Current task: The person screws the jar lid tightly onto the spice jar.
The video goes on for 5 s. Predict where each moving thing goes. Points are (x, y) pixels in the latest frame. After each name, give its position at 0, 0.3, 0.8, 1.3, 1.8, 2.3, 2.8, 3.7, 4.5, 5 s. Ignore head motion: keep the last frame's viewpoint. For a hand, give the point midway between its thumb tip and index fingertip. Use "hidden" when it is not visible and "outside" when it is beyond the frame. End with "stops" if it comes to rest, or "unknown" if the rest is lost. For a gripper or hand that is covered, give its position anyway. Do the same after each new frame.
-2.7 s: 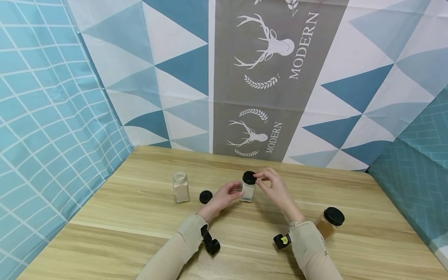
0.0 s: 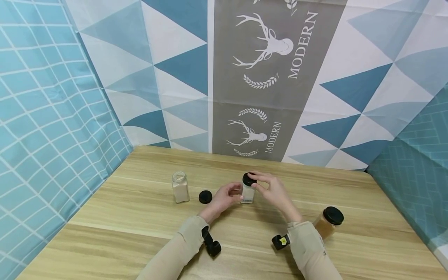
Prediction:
black jar lid: (205, 197) (205, 197) (205, 197) (205, 197) (205, 197) (205, 197) (205, 197) (204, 198) (204, 195) (199, 177)
left hand: (240, 192) (240, 191) (239, 192) (228, 193) (215, 196) (201, 202) (185, 202) (164, 191) (167, 192) (168, 191)
right hand: (246, 181) (246, 181) (246, 181) (237, 182) (219, 188) (207, 192) (202, 194) (195, 199) (196, 197) (192, 177)

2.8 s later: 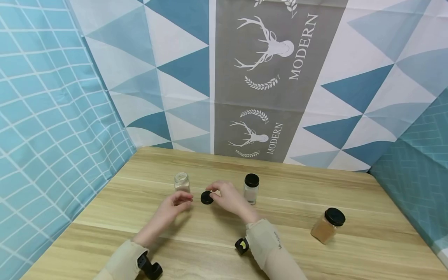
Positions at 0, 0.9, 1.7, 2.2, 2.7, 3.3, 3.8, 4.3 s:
black jar lid: (206, 198) (206, 198) (205, 195) (200, 178) (189, 171) (181, 175) stops
left hand: (187, 202) (166, 191) (169, 192) stops
right hand: (204, 194) (197, 199) (198, 197) (194, 177) (185, 170) (175, 176) stops

